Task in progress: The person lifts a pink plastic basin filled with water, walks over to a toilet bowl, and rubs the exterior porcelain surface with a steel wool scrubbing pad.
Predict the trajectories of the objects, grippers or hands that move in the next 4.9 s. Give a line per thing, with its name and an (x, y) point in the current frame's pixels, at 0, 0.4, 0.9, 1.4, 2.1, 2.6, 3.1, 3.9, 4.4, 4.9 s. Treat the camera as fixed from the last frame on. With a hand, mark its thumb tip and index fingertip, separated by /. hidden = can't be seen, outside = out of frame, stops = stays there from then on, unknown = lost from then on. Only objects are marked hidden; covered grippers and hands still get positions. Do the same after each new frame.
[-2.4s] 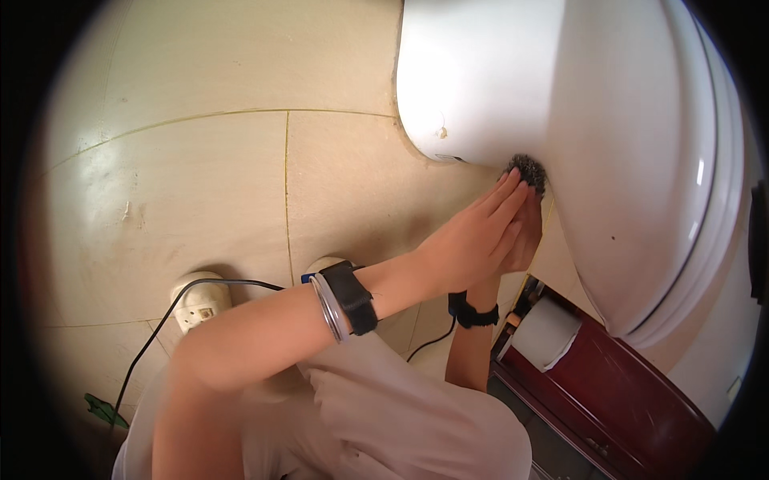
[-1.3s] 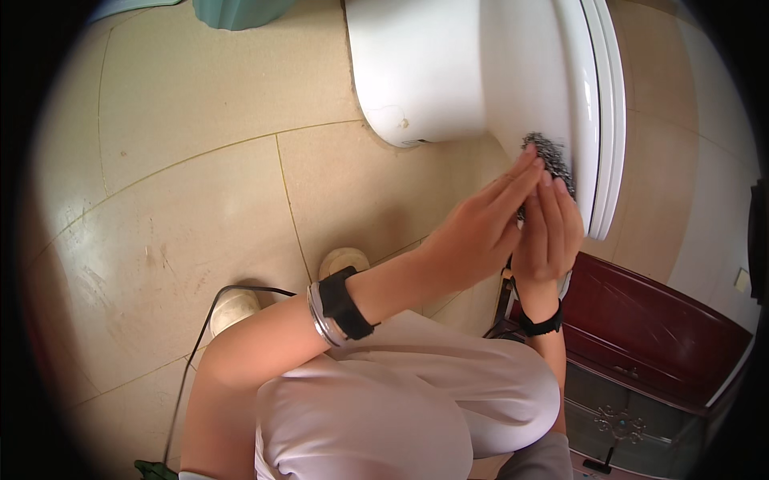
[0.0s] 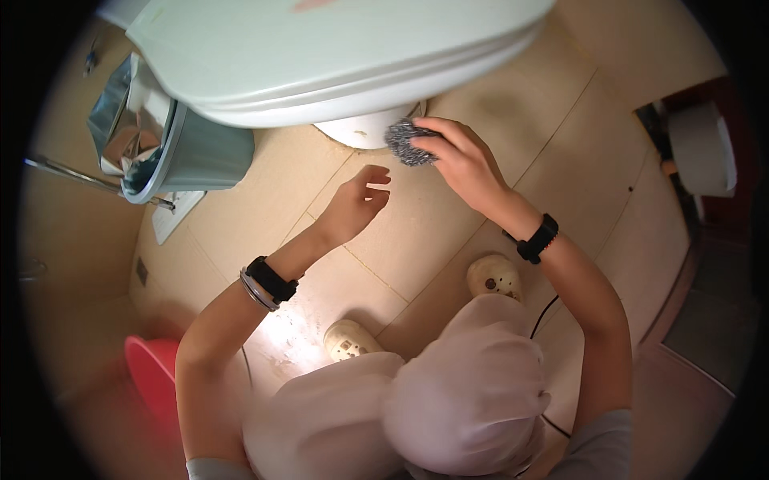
steel wool scrubbing pad: (410, 142) (409, 91) (393, 87) (407, 83) (400, 79) (401, 72) (449, 93) (441, 81) (483, 96) (470, 63)
left hand: (380, 196)/(380, 172) (402, 106)/(412, 110) (390, 97)/(398, 109) (390, 89)/(400, 98) (386, 98)/(396, 102) (389, 88)/(395, 96) (424, 116)/(416, 126) (433, 96)/(423, 92) (489, 121)/(456, 109) (468, 78)/(463, 79)
right hand: (421, 151)/(412, 141) (423, 114)/(421, 114) (417, 104)/(415, 102) (421, 96)/(425, 100) (420, 102)/(420, 104) (421, 96)/(420, 92) (455, 85)/(449, 86) (447, 82)/(429, 77) (501, 90)/(482, 89) (476, 60)/(461, 56)

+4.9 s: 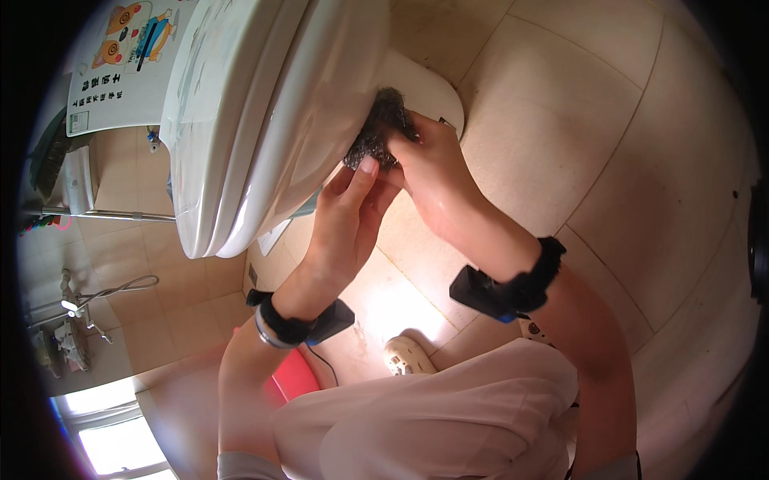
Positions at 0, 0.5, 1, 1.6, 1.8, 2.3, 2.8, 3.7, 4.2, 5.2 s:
steel wool scrubbing pad: (380, 132) (392, 113) (404, 77) (434, 42) outside (428, 33) (384, 108) (454, 108) (416, 136) (444, 124)
left hand: (368, 159)/(384, 149) (384, 164)/(386, 133) (389, 134)/(405, 120) (451, 128)/(433, 115) (421, 138)/(407, 131) (405, 151)/(400, 142) (377, 176)/(380, 168) (399, 166)/(421, 167) (385, 160)/(417, 162) (430, 141)/(458, 146)
right hand: (384, 126)/(370, 128) (395, 117)/(380, 113) (420, 93)/(406, 68) (441, 48)/(440, 18) outside (432, 48)/(430, 16) (396, 128)/(391, 98) (442, 116)/(452, 97) (410, 149)/(423, 116) (445, 129)/(450, 107)

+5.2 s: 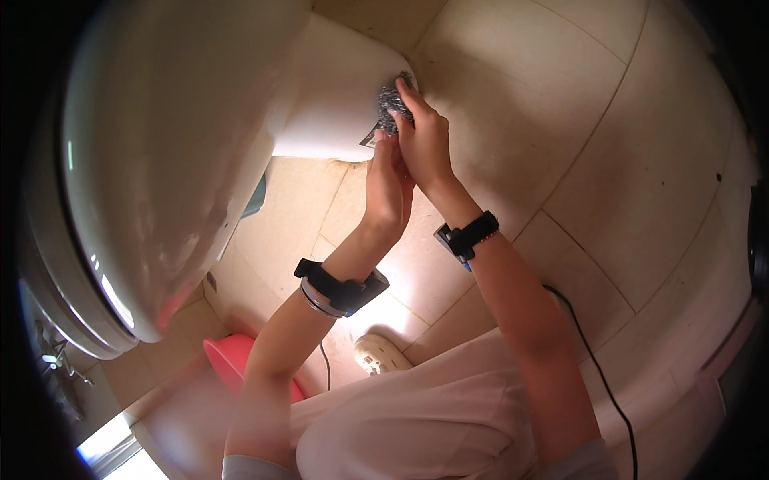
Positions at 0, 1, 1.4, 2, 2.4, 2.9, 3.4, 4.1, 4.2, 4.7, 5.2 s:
steel wool scrubbing pad: (394, 104) (613, 224) hidden hidden hidden hidden outside outside outside outside outside
left hand: (377, 131)/(414, 130) (180, 365)/(183, 352) (130, 466)/(130, 458) unknown
right hand: (396, 110)/(400, 81) (511, 389)/(526, 287) unknown

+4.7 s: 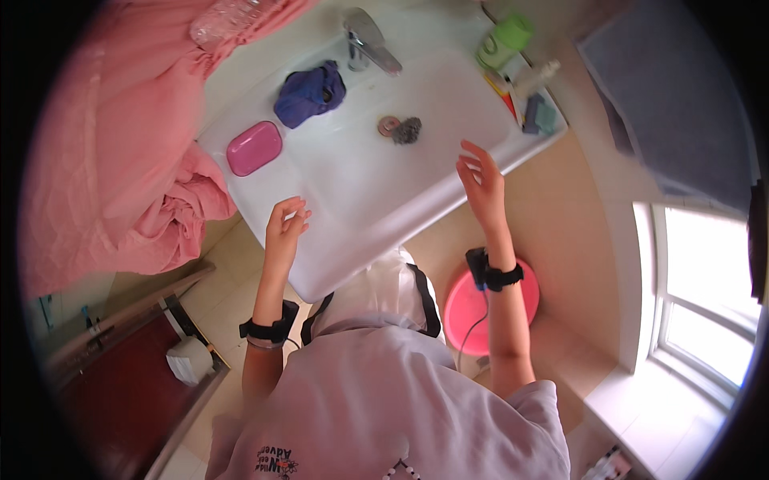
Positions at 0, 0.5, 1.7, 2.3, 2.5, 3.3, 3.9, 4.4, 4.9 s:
left hand: (301, 210)/(300, 200) (298, 228)/(298, 216) (299, 237)/(298, 227) (389, 132)/(387, 126) (406, 99)/(406, 101) (362, 149)/(370, 139) (319, 221)/(320, 203) (344, 278)/(349, 267) (437, 281)/(439, 279)
right hand: (459, 163)/(463, 144) (379, 46)/(363, 35) (412, 98)/(409, 96) (424, 104)/(421, 102) (442, 115)/(440, 110) (453, 129)/(457, 125) (408, 172)/(411, 163) (457, 294)/(463, 277) (468, 312)/(470, 305)

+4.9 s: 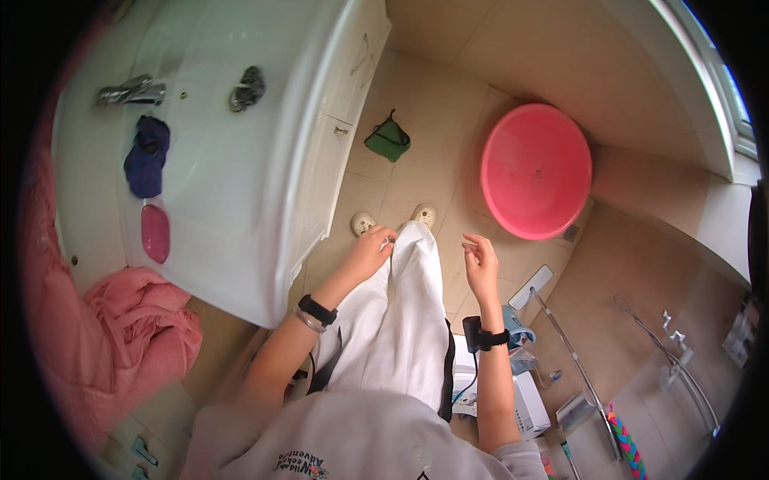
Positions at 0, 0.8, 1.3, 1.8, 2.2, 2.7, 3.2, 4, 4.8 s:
green cloth with black trim: (388, 139) (388, 139) (392, 127) (410, 135) (446, 228) (190, 381) (138, 318) (144, 138) (157, 97)
left hand: (388, 242)/(392, 234) (402, 150)/(400, 142) (395, 138)/(396, 132) (409, 141)/(405, 134) (413, 250)/(420, 222) (193, 439)/(165, 407) (109, 347)/(119, 329) (108, 152)/(117, 151) (124, 124)/(131, 125)
right hand: (469, 251)/(466, 240) (453, 207)/(452, 205) (455, 206)/(453, 204) (510, 223)/(508, 216) (609, 350)/(617, 342) (593, 421)/(592, 439) (158, 343)/(130, 331) (130, 123)/(130, 118) (139, 87)/(143, 80)

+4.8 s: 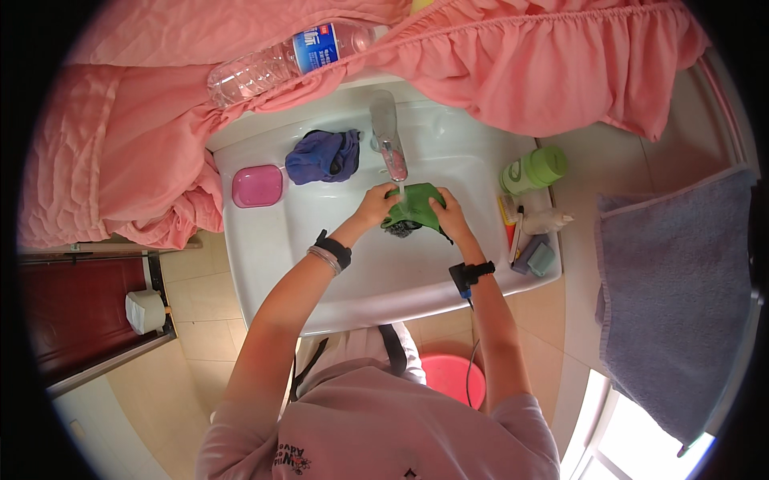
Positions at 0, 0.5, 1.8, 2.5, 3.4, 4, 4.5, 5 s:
green cloth with black trim: (416, 206) (410, 216) (448, 218) (422, 224) (415, 228) (401, 229) (399, 224) (402, 214)
left hand: (400, 196)/(397, 197) (396, 205)/(393, 190) (395, 206)/(400, 207) (387, 212)/(393, 205) (399, 193)/(401, 192) (370, 202)/(387, 210) (377, 199)/(387, 205) (381, 185)/(389, 195)
right hand: (427, 199)/(430, 191) (408, 200)/(405, 197) (456, 202)/(454, 197) (425, 205)/(422, 204) (411, 212)/(414, 204) (414, 202)/(403, 201) (405, 208)/(405, 199) (411, 199)/(409, 194)

